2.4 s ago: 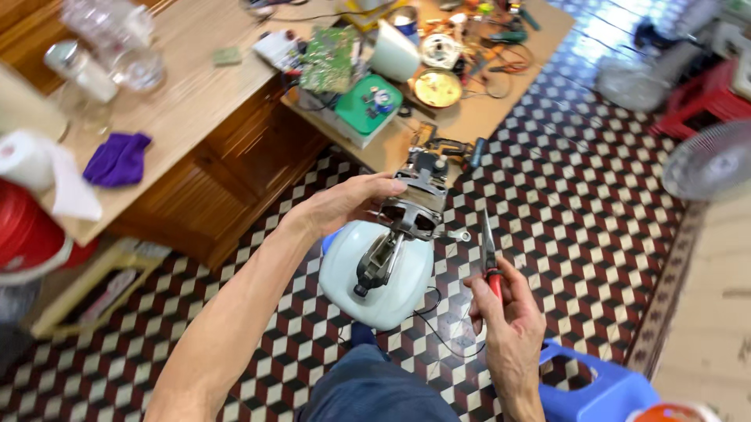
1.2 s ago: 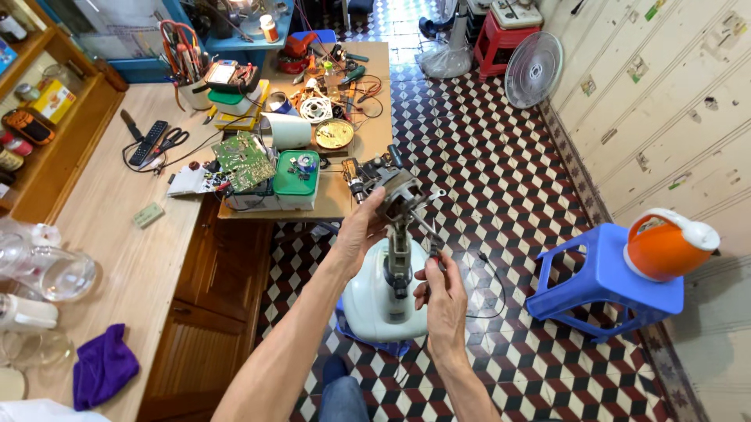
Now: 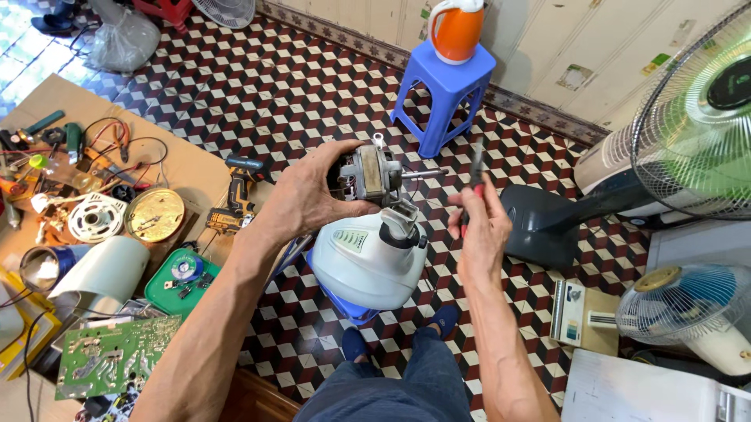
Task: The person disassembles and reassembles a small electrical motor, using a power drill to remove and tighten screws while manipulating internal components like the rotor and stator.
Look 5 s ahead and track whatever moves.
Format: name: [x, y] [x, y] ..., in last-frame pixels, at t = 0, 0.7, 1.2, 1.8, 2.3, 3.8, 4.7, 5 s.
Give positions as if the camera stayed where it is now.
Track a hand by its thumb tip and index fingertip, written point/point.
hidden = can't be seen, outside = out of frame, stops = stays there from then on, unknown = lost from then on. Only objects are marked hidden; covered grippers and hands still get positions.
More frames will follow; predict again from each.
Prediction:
fan with exposed metal motor and white stand: [371, 173] [370, 175] [370, 174] [375, 176] [379, 177] [352, 215] stops
red-handled needle-nose pliers: [476, 185] [480, 195] [445, 215] [449, 212] [453, 213] [495, 242] [340, 243] [337, 233]
left hand: [370, 213]/[356, 143] [372, 213]/[358, 143] [373, 213]/[358, 142] [377, 214]/[362, 144] [381, 217]/[366, 145] [419, 213]/[421, 220] [378, 255]/[325, 202] [377, 250]/[331, 197]
right hand: [459, 194]/[472, 167] [457, 209]/[463, 185] [438, 228]/[444, 212] [439, 217]/[449, 202] [439, 218]/[446, 228] [495, 250]/[475, 258] [428, 222]/[419, 231] [427, 218]/[421, 229]

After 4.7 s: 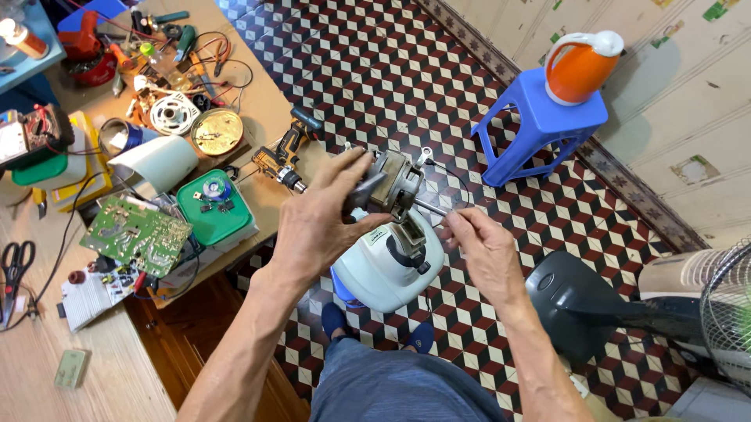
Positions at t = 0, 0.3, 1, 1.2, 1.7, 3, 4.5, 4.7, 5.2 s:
fan with exposed metal motor and white stand: [391, 183] [392, 181] [387, 178] [389, 178] [387, 177] [389, 170] [383, 165] stops
red-handled needle-nose pliers: [361, 195] [365, 187] [361, 178] [362, 178] [361, 181] [365, 175] [359, 171] stops
left hand: [389, 222]/[366, 153] [391, 218]/[375, 153] [387, 211]/[376, 147] [386, 214]/[376, 147] [385, 215]/[377, 149] [385, 208]/[377, 141] [382, 203]/[373, 135] stops
right hand: [451, 218]/[440, 223] [454, 215]/[443, 223] [446, 227]/[449, 220] [454, 230]/[455, 223] [448, 226]/[443, 240] [458, 215]/[445, 230] [464, 196]/[433, 232] [446, 211]/[442, 223] [460, 208]/[448, 227]

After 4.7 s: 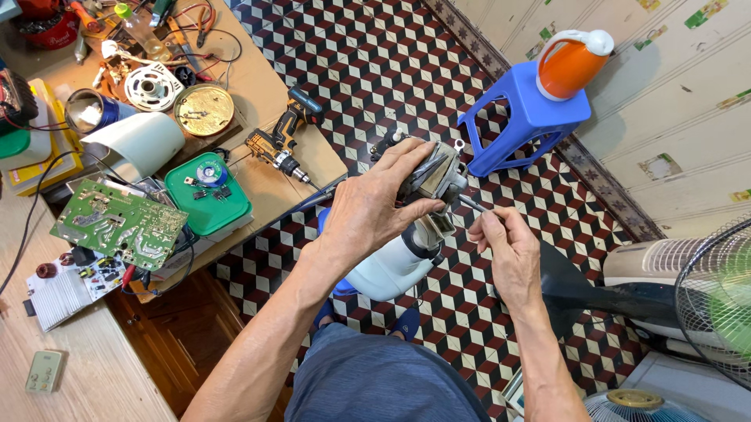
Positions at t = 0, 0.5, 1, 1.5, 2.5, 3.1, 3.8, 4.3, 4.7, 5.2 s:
fan with exposed metal motor and white stand: [433, 173] [434, 174] [433, 174] [434, 173] [421, 192] [447, 199] [435, 189] [482, 172] stops
red-handled needle-nose pliers: [414, 179] [415, 181] [415, 183] [417, 181] [419, 302] [419, 287] [513, 275] [533, 239] [501, 171] [414, 104]
left hand: [440, 211]/[430, 143] [441, 213]/[431, 145] [438, 212]/[427, 145] [440, 208]/[431, 144] [448, 312]/[438, 283] [431, 297]/[428, 295] [526, 281]/[515, 274] [548, 198]/[557, 200] [487, 165]/[492, 161] [435, 150]/[426, 147]
right hand: [492, 220]/[480, 230] [503, 217]/[487, 234] [502, 218]/[487, 237] [501, 215]/[485, 234] [499, 229]/[478, 247] [525, 234]/[495, 251] [560, 216]/[518, 235] [533, 241]/[523, 250] [517, 163]/[512, 184] [415, 89]/[415, 105]

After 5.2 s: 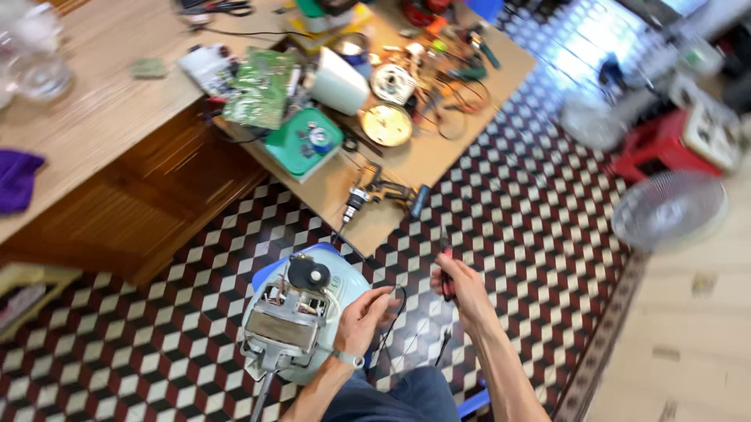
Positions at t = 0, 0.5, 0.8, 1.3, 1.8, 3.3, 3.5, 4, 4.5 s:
fan with exposed metal motor and white stand: [282, 329] [282, 329] [282, 329] [282, 329] [310, 296] [309, 312] [308, 314] [309, 313] [312, 304]
red-handled needle-nose pliers: [447, 267] [421, 158] [429, 150] stops
yellow and black cordless drill: [378, 193] [378, 193] [378, 193] [381, 147] [383, 140] [368, 166] [371, 163] stops
left hand: [382, 299]/[391, 291] [380, 264]/[373, 257] [409, 272]/[391, 274] [427, 290]/[422, 273] [388, 264]/[372, 311] [381, 289]/[355, 328] [380, 289]/[356, 328] [380, 292]/[359, 328] [382, 289]/[370, 304]
right hand: [443, 257]/[435, 265] [431, 166]/[433, 154] [406, 175]/[399, 162] [411, 159]/[405, 153] [427, 144]/[409, 150] [421, 184]/[410, 189] [434, 174]/[418, 180] [435, 180]/[421, 184] [433, 174]/[418, 179]

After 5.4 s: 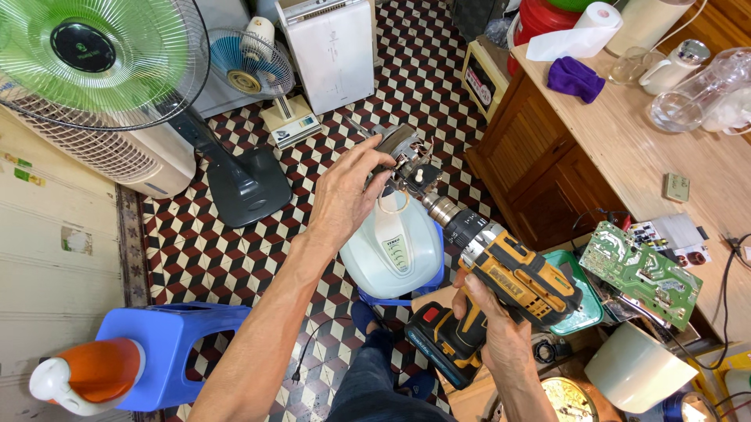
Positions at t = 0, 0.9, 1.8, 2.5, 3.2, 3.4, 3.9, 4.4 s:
fan with exposed metal motor and white stand: [400, 150] [411, 150] [454, 158] [484, 164] [577, 225] [577, 225] [533, 201] [524, 193]
yellow and black cordless drill: [505, 279] [505, 285] [524, 296] [529, 336] outside outside [536, 315] [512, 287]
left hand: [388, 177]/[389, 162] [389, 176]/[388, 163] [387, 173]/[382, 162] [389, 178]/[385, 177] [575, 372]/[570, 375] [549, 357]/[542, 354] [403, 185]/[380, 192] [382, 150]/[403, 168]
right hand: [469, 285]/[469, 272] [474, 292]/[472, 275] [503, 293]/[494, 275] [514, 333]/[498, 321] outside outside [508, 313]/[499, 294] [489, 292]/[480, 278]

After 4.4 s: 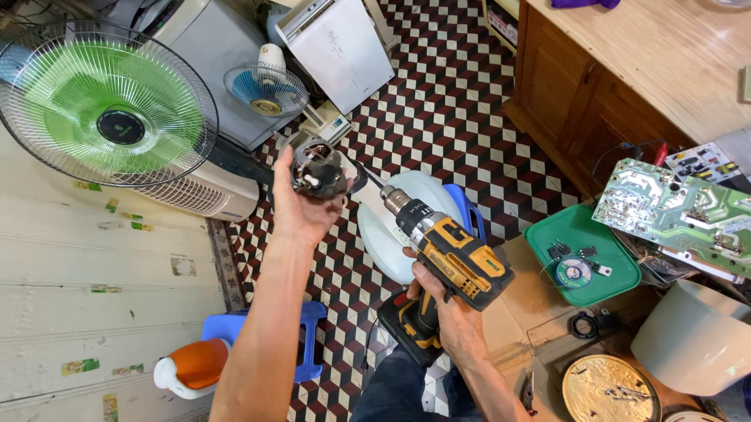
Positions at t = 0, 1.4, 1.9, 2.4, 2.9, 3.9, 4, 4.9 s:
fan with exposed metal motor and white stand: [317, 168] [289, 163] [286, 160] [282, 159] [285, 157] [297, 156] [299, 155] [317, 162]
yellow and black cordless drill: [448, 260] [366, 254] [368, 259] [367, 258] [366, 255] [361, 265] [360, 265] [411, 262]
left hand: [283, 148]/[331, 158] [245, 159]/[289, 162] [244, 157]/[287, 161] [239, 157]/[286, 161] [241, 156]/[289, 161] [253, 158]/[300, 161] [254, 156]/[302, 161] [291, 153]/[329, 157]
right hand: [417, 271]/[416, 256] [349, 276]/[367, 232] [366, 285]/[363, 267] [360, 283]/[362, 261] [350, 273]/[367, 227] [345, 280]/[370, 227] [343, 278]/[371, 226] [383, 271]/[390, 256]

